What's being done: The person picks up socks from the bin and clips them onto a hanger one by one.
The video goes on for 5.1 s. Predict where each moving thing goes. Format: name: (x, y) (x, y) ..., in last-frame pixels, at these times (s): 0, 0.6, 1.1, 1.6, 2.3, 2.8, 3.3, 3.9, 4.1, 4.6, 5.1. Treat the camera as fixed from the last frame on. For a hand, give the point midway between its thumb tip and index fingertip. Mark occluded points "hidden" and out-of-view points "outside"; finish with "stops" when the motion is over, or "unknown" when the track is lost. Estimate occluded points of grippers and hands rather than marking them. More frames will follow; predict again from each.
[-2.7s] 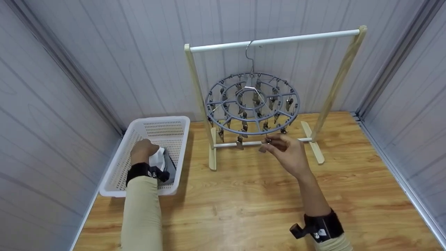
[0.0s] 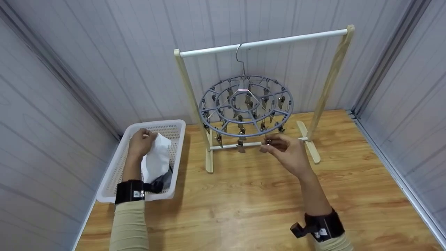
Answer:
white sock: (157, 157) (168, 149) (209, 167) (234, 169) (247, 172) stops
left hand: (152, 134) (154, 127) (192, 146) (223, 154) (239, 157) (241, 158) (240, 156) (239, 156) (240, 156) stops
right hand: (262, 142) (262, 143) (263, 142) (264, 142) (263, 144) (265, 143) (263, 146) (261, 149) (262, 148) (262, 149) (258, 151)

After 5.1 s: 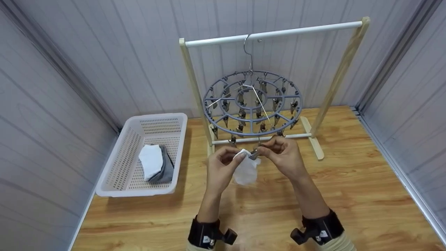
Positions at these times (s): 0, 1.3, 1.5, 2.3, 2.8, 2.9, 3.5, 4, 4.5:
white sock: (246, 169) (244, 169) (244, 170) (241, 169) (240, 170) (240, 170) (236, 170) stops
left hand: (241, 152) (241, 151) (241, 151) (239, 151) (238, 151) (238, 150) (234, 151) (231, 151) (230, 150)
right hand: (257, 148) (254, 145) (257, 143) (278, 135) (270, 133) (269, 133) (268, 139) (264, 141) (263, 142)

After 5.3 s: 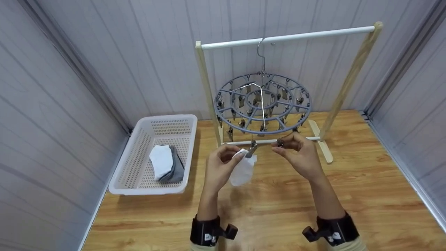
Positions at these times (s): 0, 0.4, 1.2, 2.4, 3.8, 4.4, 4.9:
white sock: (242, 169) (247, 166) (250, 160) stops
left hand: (241, 151) (240, 151) (236, 149) (213, 145) (167, 151) (158, 148) (156, 152)

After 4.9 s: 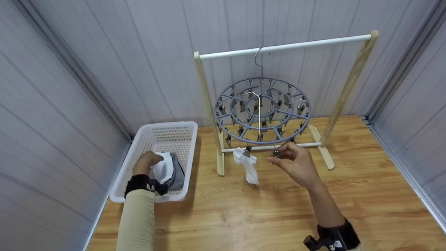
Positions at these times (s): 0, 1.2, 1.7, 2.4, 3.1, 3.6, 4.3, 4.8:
white sock: (164, 167) (164, 166) (164, 166) (163, 166) (159, 164) (160, 154) (187, 158) (213, 169)
left hand: (156, 157) (153, 153) (158, 156) (154, 153) (145, 146) (146, 140) (173, 146) (202, 158)

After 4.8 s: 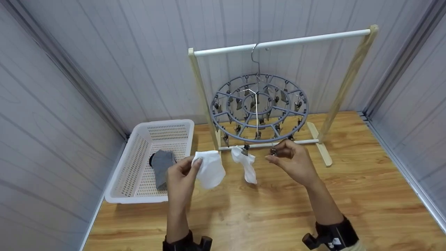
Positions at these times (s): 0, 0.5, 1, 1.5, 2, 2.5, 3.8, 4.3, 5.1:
white sock: (210, 169) (236, 177) (243, 177) (251, 179) (252, 180) (251, 182) (245, 181) (235, 177) (229, 177)
left hand: (199, 157) (227, 164) (236, 165) (244, 169) (248, 170) (248, 169) (240, 165) (229, 163) (223, 163)
right hand: (267, 154) (266, 154) (265, 154) (263, 155) (262, 155) (259, 159) (252, 156) (265, 154) (268, 146)

